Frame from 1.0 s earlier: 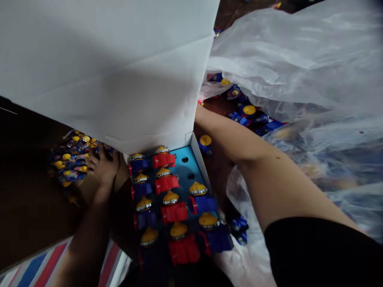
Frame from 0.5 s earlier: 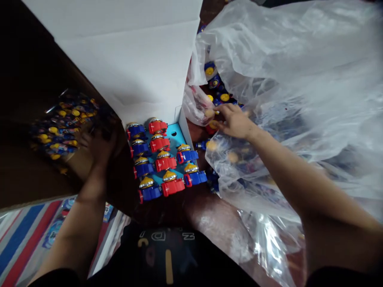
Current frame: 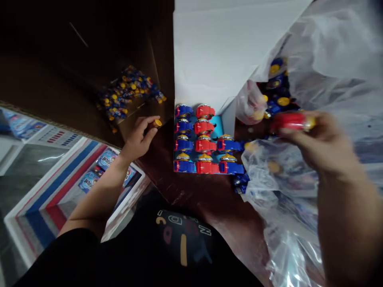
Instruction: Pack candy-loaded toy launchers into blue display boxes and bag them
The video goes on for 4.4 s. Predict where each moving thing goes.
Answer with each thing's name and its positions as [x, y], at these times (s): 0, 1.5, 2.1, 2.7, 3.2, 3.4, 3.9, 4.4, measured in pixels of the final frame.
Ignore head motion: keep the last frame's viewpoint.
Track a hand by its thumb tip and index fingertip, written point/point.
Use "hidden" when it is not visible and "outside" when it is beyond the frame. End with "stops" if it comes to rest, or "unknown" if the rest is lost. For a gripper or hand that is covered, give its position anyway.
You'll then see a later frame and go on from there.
red toy launcher: [292, 123] [257, 178] [269, 110] [229, 107] [224, 109] stops
yellow-capped candy tube: [153, 125] [206, 171] [226, 116] hidden hidden hidden hidden hidden
blue toy launcher: hidden hidden hidden hidden hidden hidden [273, 105] [263, 117]
left hand: [156, 127]/[158, 116] [217, 163]/[205, 180] [215, 131]/[223, 110] [208, 110]/[215, 106] [209, 111]/[216, 107] [204, 105]/[210, 99] [141, 93]/[134, 90] unknown
right hand: [271, 126]/[282, 113] [228, 194]/[232, 167] [257, 129]/[267, 92] [223, 117]/[229, 95] [214, 115]/[221, 99] [222, 117]/[228, 93] [271, 99]/[272, 103] [249, 124]/[260, 113]

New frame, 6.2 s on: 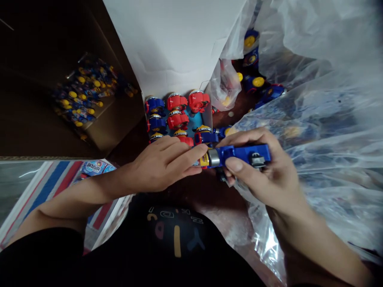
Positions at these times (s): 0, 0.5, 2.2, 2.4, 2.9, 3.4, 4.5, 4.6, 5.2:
blue toy launcher: [241, 156] [266, 238] [235, 197] stops
yellow-capped candy tube: [201, 160] [206, 227] [212, 196] stops
red toy launcher: hidden hidden [241, 63] [241, 63] [238, 68] [291, 127] [221, 101] [205, 109] [191, 114]
yellow-capped candy tube: hidden hidden hidden hidden [121, 111] [177, 131] [199, 112] [193, 120] hidden
left hand: [201, 171]/[211, 153] [228, 263]/[197, 247] [123, 100]/[115, 98] [120, 111]/[117, 105] [130, 111]/[124, 105] [183, 140]/[183, 132] [177, 122]/[182, 104] [177, 125]/[184, 120] [170, 109]/[165, 93]
right hand: [222, 161]/[232, 145] [237, 250]/[255, 233] [219, 104]/[226, 77] [205, 97]/[214, 77] [196, 108]/[189, 95] [265, 139]/[292, 87] [233, 114]/[233, 81] [223, 121]/[214, 96] [208, 124]/[196, 109]

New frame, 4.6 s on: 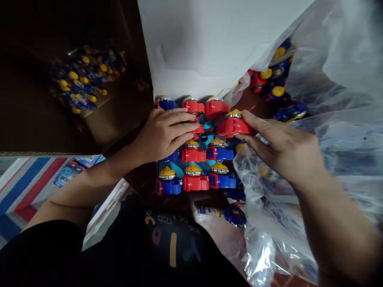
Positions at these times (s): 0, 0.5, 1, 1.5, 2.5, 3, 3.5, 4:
blue display box: [191, 142] [191, 142] [200, 140] [201, 130] [176, 144] [189, 176] [181, 187] [181, 187]
red toy launcher: [234, 126] [220, 132] hidden hidden hidden hidden hidden hidden
clear plastic bag: hidden hidden hidden hidden outside [266, 232] hidden hidden
left hand: [191, 134]/[199, 129] [189, 117]/[185, 95] [158, 176]/[148, 162] [156, 153]/[149, 153] [142, 191]/[136, 183] [207, 182]/[219, 158] unknown
right hand: [243, 138]/[245, 111] [222, 136]/[212, 117] [251, 197]/[251, 178] [232, 158]/[234, 154] [246, 221]/[240, 199] [269, 256]/[272, 259] unknown

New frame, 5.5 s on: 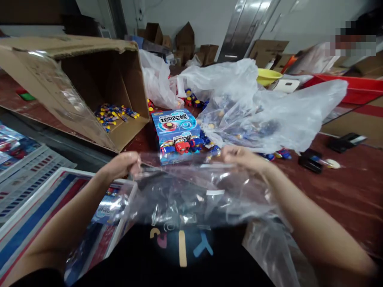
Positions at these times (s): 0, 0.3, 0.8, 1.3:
blue display box: [177, 132] [178, 131] [184, 153] [183, 158]
clear plastic bag: [197, 191] [187, 190] [182, 209] [182, 207]
left hand: [147, 151]/[140, 164] [161, 164]/[158, 154] [153, 185]/[150, 184] [144, 185]/[146, 187]
right hand: [215, 158]/[218, 159] [203, 163]/[204, 156] [204, 202]/[201, 192] [217, 201]/[210, 202]

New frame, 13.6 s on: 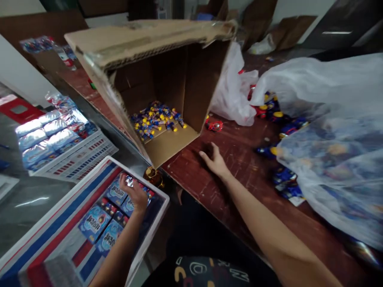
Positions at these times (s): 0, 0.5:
large cardboard carton of candy tubes: [157, 92] [135, 84]
left hand: [135, 179]/[124, 175] [148, 144]/[134, 142]
right hand: [198, 151]/[207, 142] [178, 122]/[180, 116]

